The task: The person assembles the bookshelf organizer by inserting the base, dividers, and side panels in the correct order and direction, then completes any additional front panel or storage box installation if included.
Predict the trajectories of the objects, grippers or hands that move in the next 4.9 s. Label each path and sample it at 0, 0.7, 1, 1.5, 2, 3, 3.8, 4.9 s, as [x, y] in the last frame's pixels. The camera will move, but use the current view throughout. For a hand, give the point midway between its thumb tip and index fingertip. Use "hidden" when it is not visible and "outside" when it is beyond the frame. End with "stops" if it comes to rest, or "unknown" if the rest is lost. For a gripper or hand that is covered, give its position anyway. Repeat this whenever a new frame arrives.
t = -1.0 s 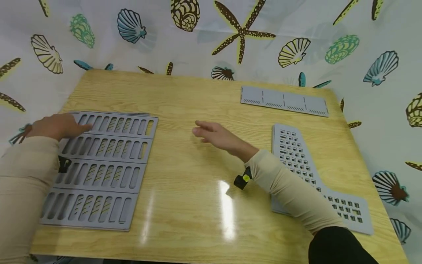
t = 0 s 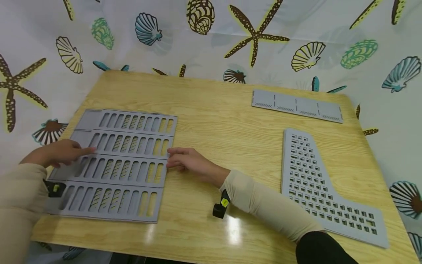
gray slotted base panel: [117, 161] [203, 154] stops
gray L-shaped lattice divider: [310, 188] [310, 188] [310, 188] [318, 186] [322, 144] [272, 93] [253, 91] [216, 87]
left hand: [95, 151] [170, 151] [172, 144] [184, 142] [186, 142] [187, 145] stops
right hand: [172, 154] [241, 147] [262, 155] [326, 200] [324, 159] [272, 111] [258, 108] [227, 103]

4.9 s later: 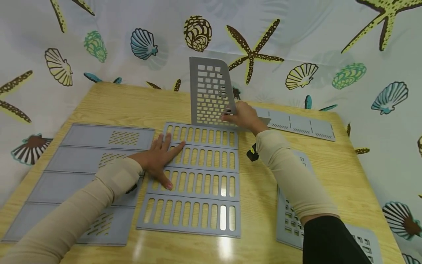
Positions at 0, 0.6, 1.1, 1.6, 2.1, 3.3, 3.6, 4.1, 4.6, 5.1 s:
gray L-shaped lattice divider: [212, 103] [187, 100] [184, 98] stops
gray L-shaped lattice divider: [289, 209] [289, 209] [289, 209] [289, 209] [317, 212] [273, 119] [268, 118] [252, 115] [225, 114] [197, 114]
left hand: [182, 162] [181, 162] [182, 161] [185, 162] [186, 161] [171, 151] [169, 150] [166, 152] stops
right hand: [223, 118] [197, 116] [208, 107] [292, 175] [319, 206] [268, 123] [287, 134] [270, 136] [248, 135] [219, 136]

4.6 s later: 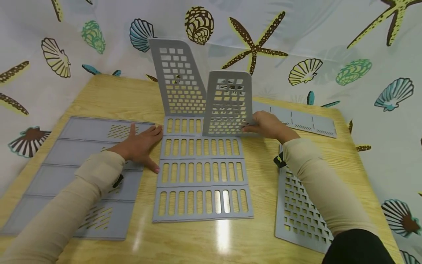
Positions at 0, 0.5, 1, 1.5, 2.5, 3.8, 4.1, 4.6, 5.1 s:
gray L-shaped lattice divider: [228, 113] [198, 112] [182, 111] [185, 74] stops
gray L-shaped lattice divider: [297, 205] [297, 205] [297, 205] [297, 205] [308, 147] [243, 130] [227, 128] [191, 124] [190, 125]
left hand: [166, 149] [168, 149] [168, 150] [170, 163] [173, 159] [172, 163] stops
right hand: [249, 131] [220, 132] [211, 123] [310, 183] [298, 150] [274, 148] [260, 146] [234, 143] [231, 141]

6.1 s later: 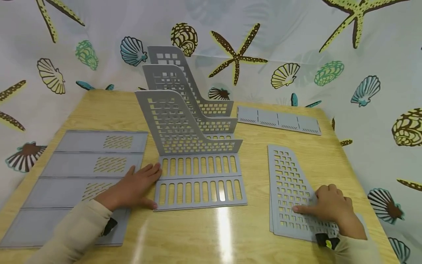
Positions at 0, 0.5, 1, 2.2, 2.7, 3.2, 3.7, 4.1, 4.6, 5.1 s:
gray slotted base panel: [200, 158] [200, 158] [200, 158] [200, 158] [200, 158] [209, 155] [208, 152] [212, 148] stops
gray L-shaped lattice divider: [297, 199] [289, 159] [275, 154] [173, 151] stops
gray L-shaped lattice divider: hidden [286, 194] [286, 194] [286, 194] [286, 194] [292, 194] [293, 191] [287, 169] [268, 177] [250, 170]
left hand: [166, 186] [165, 184] [165, 183] [164, 183] [164, 186] [168, 185] [168, 177] [168, 169] unknown
right hand: [303, 200] [299, 171] [280, 164] [240, 175] [278, 169] [304, 196] [300, 195] [296, 186] [271, 177] [293, 179]

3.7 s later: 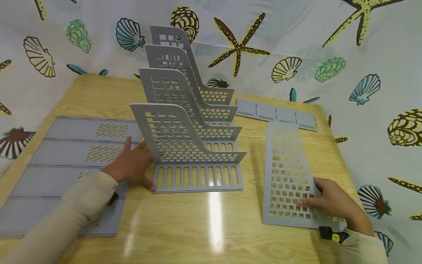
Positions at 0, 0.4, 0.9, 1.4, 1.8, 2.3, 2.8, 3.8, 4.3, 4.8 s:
gray slotted base panel: [212, 147] [216, 143] [216, 143] [216, 143] [216, 143] [216, 143] [212, 145] [282, 143] [285, 139] [272, 150]
gray L-shaped lattice divider: [173, 40] [173, 40] [173, 40] [173, 40] [173, 40] [173, 40] [174, 35] [227, 94] [227, 100] [221, 100]
gray L-shaped lattice divider: [171, 61] [171, 61] [171, 61] [171, 61] [171, 61] [171, 61] [172, 57] [229, 118] [229, 125] [227, 129]
gray L-shaped lattice divider: [169, 92] [169, 92] [169, 92] [169, 92] [169, 92] [169, 92] [170, 86] [231, 142] [232, 148] [231, 151]
gray L-shaped lattice divider: [174, 142] [174, 142] [174, 142] [174, 142] [174, 142] [174, 142] [168, 122] [235, 174] [237, 175] [238, 179]
gray L-shaped lattice divider: [292, 188] [287, 166] [268, 173] [248, 165] [201, 163] [170, 164] [171, 167] [241, 213] [244, 214] [222, 216]
right hand: [295, 190] [292, 181] [268, 172] [289, 175] [260, 177] [236, 180] [239, 157] [294, 149] [277, 152] [249, 87]

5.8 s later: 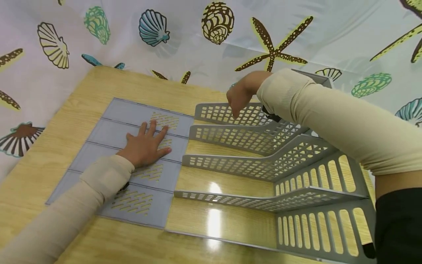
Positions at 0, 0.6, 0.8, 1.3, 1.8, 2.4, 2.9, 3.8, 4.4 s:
gray L-shaped lattice divider: [251, 115] [251, 115] [251, 116] [251, 116] [247, 120] [245, 120] [244, 120] [242, 115] [216, 112]
right hand: [236, 118] [237, 119] [236, 119] [236, 120] [228, 129] [228, 129] [225, 127] [219, 113] [228, 151]

